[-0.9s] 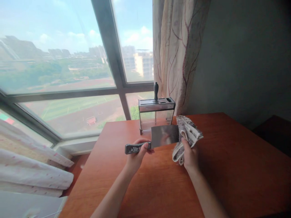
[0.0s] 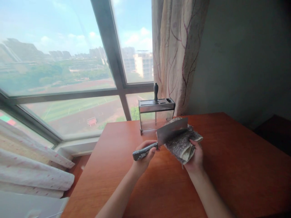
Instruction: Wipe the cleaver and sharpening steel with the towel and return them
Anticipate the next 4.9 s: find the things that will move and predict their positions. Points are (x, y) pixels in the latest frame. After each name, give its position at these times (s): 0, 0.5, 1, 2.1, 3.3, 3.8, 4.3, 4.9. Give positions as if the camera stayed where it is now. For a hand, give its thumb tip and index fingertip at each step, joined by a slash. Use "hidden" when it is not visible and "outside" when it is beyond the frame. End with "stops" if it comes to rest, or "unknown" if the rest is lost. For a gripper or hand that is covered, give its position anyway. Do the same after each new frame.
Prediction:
steel cleaver with dark handle: (166, 134) (169, 139) (171, 138) (145, 138) (145, 147) (149, 150) (150, 141) (154, 154)
gray fluffy towel: (182, 144) (174, 144) (191, 141) (170, 152) (169, 150) (165, 156) (162, 163) (167, 158)
left hand: (155, 149)/(156, 144) (161, 153)/(161, 147) (159, 152)/(160, 147) (148, 141)/(148, 140) (143, 143)/(145, 140) (150, 146)/(151, 144) (149, 144)/(150, 147) (156, 152)/(157, 155)
right hand: (189, 139)/(186, 132) (181, 140)/(178, 135) (198, 138)/(198, 133) (168, 145)/(169, 136) (186, 141)/(171, 140) unknown

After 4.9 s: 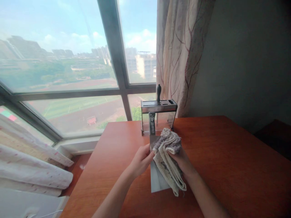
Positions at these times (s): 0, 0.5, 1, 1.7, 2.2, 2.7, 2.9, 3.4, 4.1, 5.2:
steel cleaver with dark handle: (156, 154) (146, 141) (154, 154) (159, 172) (162, 171) (157, 174) (158, 172) (156, 152) (146, 142) (152, 161)
gray fluffy towel: (169, 159) (163, 171) (168, 164) (172, 152) (176, 150) (175, 151) (175, 152) (177, 149) (165, 171) (168, 167)
left hand: (159, 153)/(159, 156) (142, 139)/(144, 139) (156, 148)/(158, 150) (164, 160)/(162, 167) (163, 155)/(162, 163) (162, 158)/(163, 163) (163, 157)/(164, 163) (152, 145)/(154, 147) (142, 139)/(144, 138) (144, 139)/(145, 145)
right hand: (166, 150)/(165, 144) (158, 165)/(156, 154) (165, 155)/(163, 148) (171, 159)/(170, 146) (171, 155)/(173, 146) unknown

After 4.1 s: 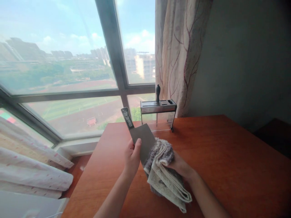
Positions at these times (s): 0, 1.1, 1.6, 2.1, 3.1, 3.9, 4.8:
steel cleaver with dark handle: (145, 143) (151, 162) (147, 139) (150, 135) (156, 136) (152, 133) (153, 137)
gray fluffy towel: (165, 171) (168, 168) hidden hidden (168, 154) (183, 133) (176, 137)
left hand: (141, 140)/(143, 139) (143, 140)/(145, 146) (125, 132)/(129, 135) (133, 136)/(136, 137) (136, 137)/(139, 139) (138, 137)/(140, 137) (145, 140)/(148, 141)

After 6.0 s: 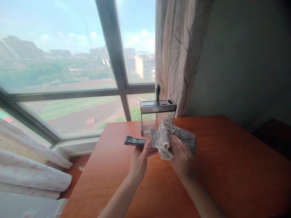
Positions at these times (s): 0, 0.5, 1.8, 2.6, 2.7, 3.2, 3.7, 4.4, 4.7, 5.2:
steel cleaver with dark handle: (155, 139) (143, 139) (169, 138) (165, 146) (163, 144) (160, 137) (149, 125) (149, 136) (148, 136) (148, 124)
gray fluffy towel: (175, 140) (164, 147) (171, 150) (169, 154) (168, 154) (164, 158) (160, 144) (170, 151) (169, 153) (156, 134)
left hand: (149, 141)/(151, 144) (144, 137)/(146, 139) (154, 144)/(152, 141) (150, 141)/(151, 139) (149, 137)/(149, 134) (158, 107)/(158, 109) (139, 105)/(142, 109) (126, 104)/(128, 107) (129, 104)/(132, 107) (146, 112)/(143, 117)
right hand: (171, 147)/(167, 138) (164, 157)/(155, 151) (167, 150)/(168, 142) (168, 146)/(169, 143) (166, 147)/(167, 143) (162, 154)/(161, 147) (157, 142)/(157, 133) (166, 151)/(162, 142) (164, 153)/(160, 144) (158, 138)/(160, 134)

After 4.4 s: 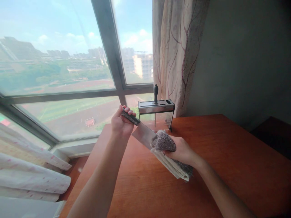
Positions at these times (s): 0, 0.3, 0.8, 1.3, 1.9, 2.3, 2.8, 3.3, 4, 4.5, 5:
steel cleaver with dark handle: (146, 137) (145, 137) (145, 125) (147, 127) (138, 145) (153, 151) (149, 139) (156, 131) (156, 155) (165, 163) (166, 162)
gray fluffy towel: (168, 153) (167, 155) (154, 135) (162, 141) (181, 154) (171, 156) (164, 167) (164, 161) (171, 146) (172, 137) (172, 129)
left hand: (123, 105)/(125, 108) (126, 105)/(129, 108) (144, 113)/(140, 118) (124, 107)/(127, 111) (117, 104)/(125, 103) (145, 110)/(150, 111) (137, 106)/(143, 108) (153, 134)/(151, 142) (155, 147)/(151, 154) (160, 155)/(163, 162) (164, 156)/(157, 163)
right hand: (164, 152)/(161, 143) (162, 154)/(158, 145) (156, 139)/(158, 135) (167, 148)/(167, 137) (181, 141)/(167, 148) (167, 145)/(158, 146) (159, 158)/(157, 151) (162, 150)/(161, 145) (170, 137)/(168, 133) unknown

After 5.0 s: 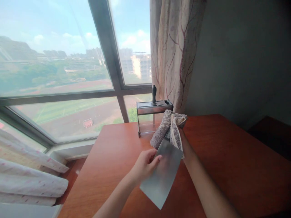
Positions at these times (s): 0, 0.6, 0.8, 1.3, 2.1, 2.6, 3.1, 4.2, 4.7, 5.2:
steel cleaver with dark handle: (165, 163) (161, 162) (161, 161) (153, 141) (144, 140) (142, 138) (141, 142) (146, 148) (142, 148) (140, 146)
gray fluffy towel: (170, 129) (175, 132) (175, 132) (181, 133) (177, 142) (174, 150) (175, 150) (175, 144) (162, 149) (175, 141)
left hand: (163, 157)/(156, 164) (158, 155)/(152, 162) (157, 155)/(152, 162) (149, 149)/(149, 153) (139, 148)/(145, 141) (140, 149)/(146, 143) (133, 142)/(142, 149) (147, 151)/(153, 158) (147, 150)/(149, 148) (138, 148)/(140, 160)
right hand: (173, 124)/(168, 124) (177, 126)/(174, 124) (177, 127)/(175, 125) (186, 127)/(181, 124) (181, 131)/(177, 128) (172, 138)/(170, 138) (173, 139)/(171, 138) (183, 134)/(168, 132) (168, 137)/(159, 136) (179, 133)/(176, 128)

